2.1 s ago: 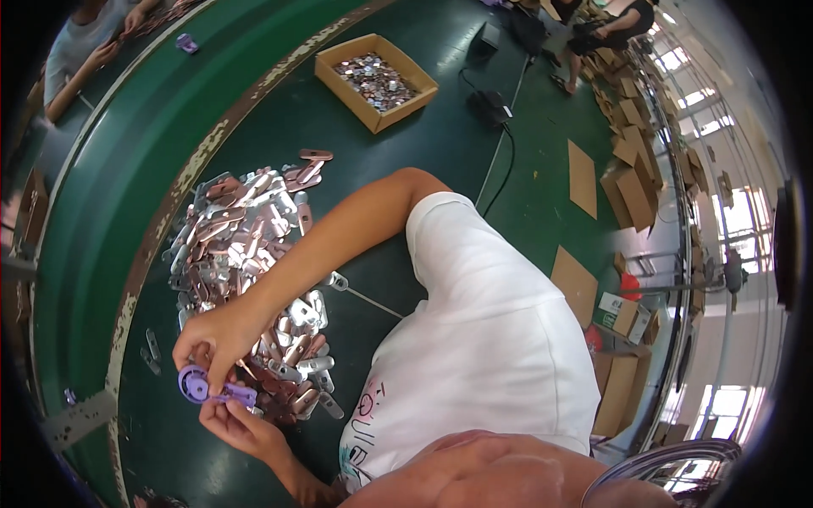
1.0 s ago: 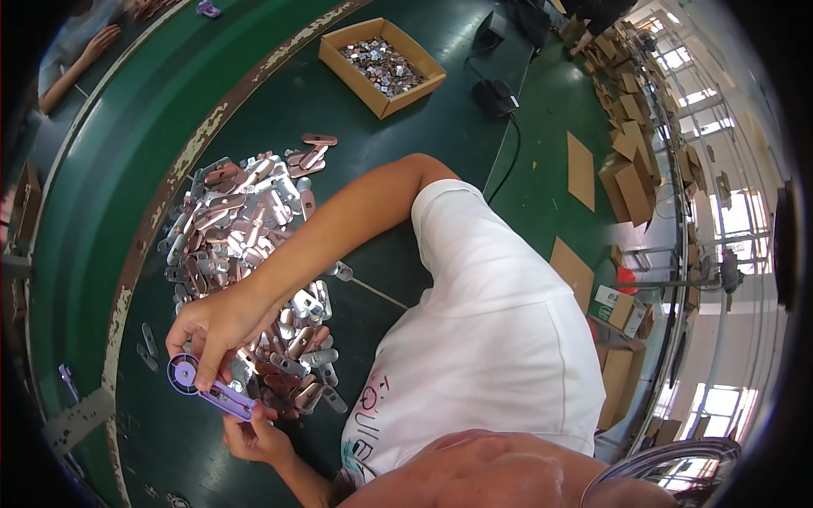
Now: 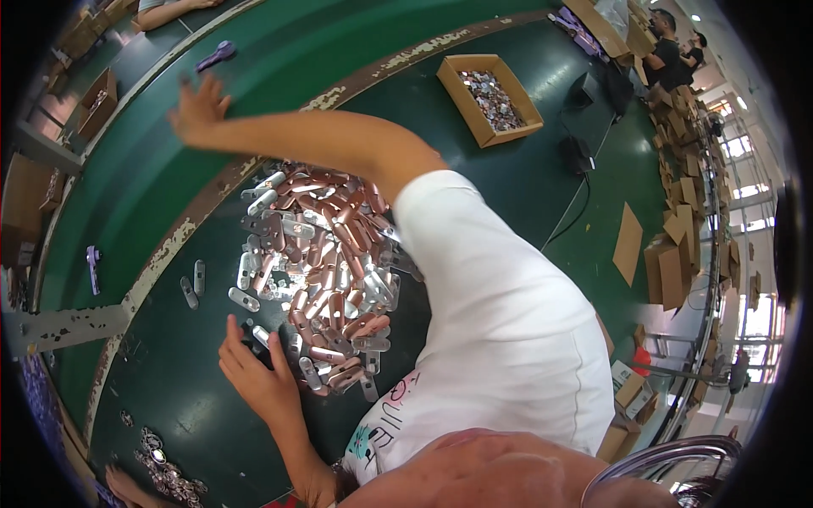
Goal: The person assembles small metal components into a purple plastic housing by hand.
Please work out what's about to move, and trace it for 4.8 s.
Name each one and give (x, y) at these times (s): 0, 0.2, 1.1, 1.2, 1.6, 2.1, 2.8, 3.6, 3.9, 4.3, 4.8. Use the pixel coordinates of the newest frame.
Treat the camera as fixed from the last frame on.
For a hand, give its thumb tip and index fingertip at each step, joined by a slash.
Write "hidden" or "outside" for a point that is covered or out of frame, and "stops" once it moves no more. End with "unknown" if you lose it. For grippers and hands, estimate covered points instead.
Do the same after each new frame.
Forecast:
purple plastic fan housing: (93, 268) (93, 268) hidden hidden hidden hidden hidden hidden hidden hidden (224, 323)
oval metal cover plate: (262, 337) (262, 344) (216, 337) (208, 336) (227, 333) (236, 327) (252, 333) (255, 337) (255, 338) (256, 337) (265, 329)
left hand: (266, 337)/(227, 319) (269, 344)/(249, 329) (236, 341)/(227, 342) (217, 339)/(208, 339) (231, 339)/(220, 333) (243, 335)/(232, 327) (256, 338)/(236, 320) (256, 339)/(250, 328) (257, 338)/(251, 334) (249, 335)/(249, 323) (255, 336)/(254, 316)
right hand: (171, 113)/(185, 86) (210, 311)/(200, 303) (241, 293)/(232, 290) (245, 285)/(240, 282) (267, 287)/(261, 284) (276, 279)/(266, 279) (253, 301)/(242, 297) (256, 328)/(242, 321) (152, 184)/(143, 155) (128, 168)/(130, 161) (217, 296)/(209, 281)

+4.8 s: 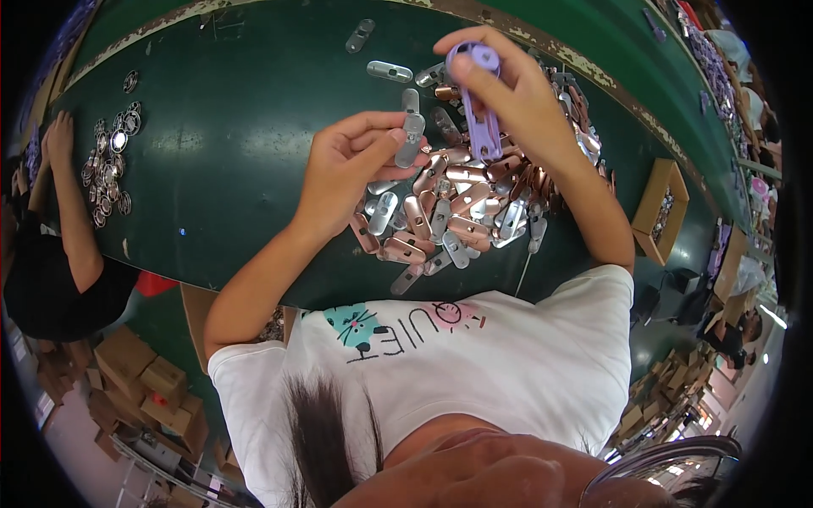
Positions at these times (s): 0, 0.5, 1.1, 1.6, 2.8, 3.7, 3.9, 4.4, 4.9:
purple plastic fan housing: (479, 99) (427, 116) (425, 121) (421, 120) (428, 115) hidden hidden hidden hidden
oval metal cover plate: (410, 104) (410, 104) (410, 104) (410, 104) (410, 104) (410, 104) (391, 115) (385, 130) (395, 112)
left hand: (396, 134)/(408, 120) (403, 143)/(419, 122) (411, 150)/(418, 127) (408, 155)/(409, 126) (430, 184)/(400, 169) (378, 128)/(408, 99) (372, 135)/(395, 108) (365, 140)/(385, 116) (388, 124)/(389, 101)
right hand: (450, 71)/(442, 52) (421, 110)/(421, 66) (423, 114)/(412, 68) (431, 123)/(423, 93) (444, 110)/(432, 82) outside (440, 63)/(434, 40) (423, 159)/(427, 147) (411, 123)/(406, 109)

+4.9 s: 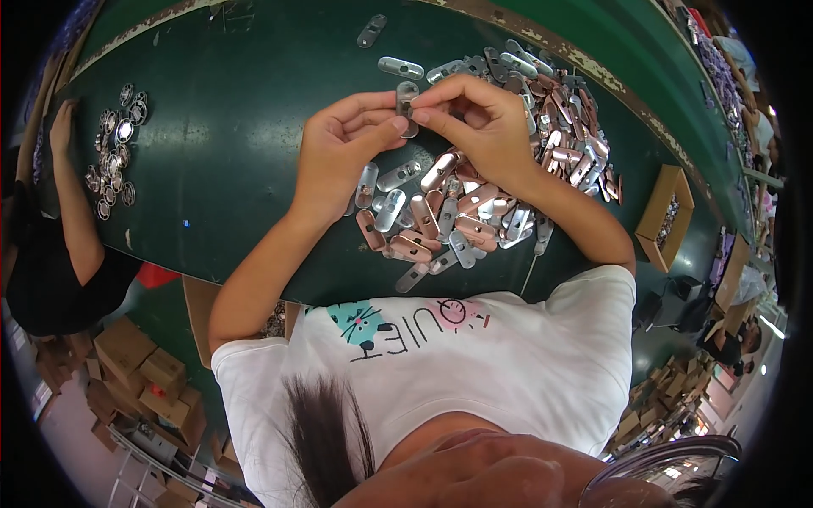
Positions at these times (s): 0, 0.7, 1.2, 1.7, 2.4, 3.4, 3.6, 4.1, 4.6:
purple plastic fan housing: hidden hidden hidden hidden hidden outside (470, 8) (482, 111) (453, 141)
oval metal cover plate: (406, 109) (411, 127) (411, 133) (407, 132) hidden hidden hidden (427, 171) hidden
small silver switch button: (408, 108) (409, 112) (408, 120) (430, 78) hidden hidden hidden hidden hidden
left hand: (399, 121)/(400, 97) (404, 127)/(408, 118) (408, 135)/(408, 126) (413, 132)/(409, 131) (396, 166)/(391, 154) (432, 146)/(418, 140) (420, 133)/(414, 132) (427, 145)/(431, 144) (417, 148)/(433, 153)
right hand: (422, 121)/(417, 106) (424, 127)/(420, 115) (425, 136)/(424, 123) (449, 84)/(447, 74) outside outside outside (501, 107)/(489, 62) (468, 124)/(456, 83)

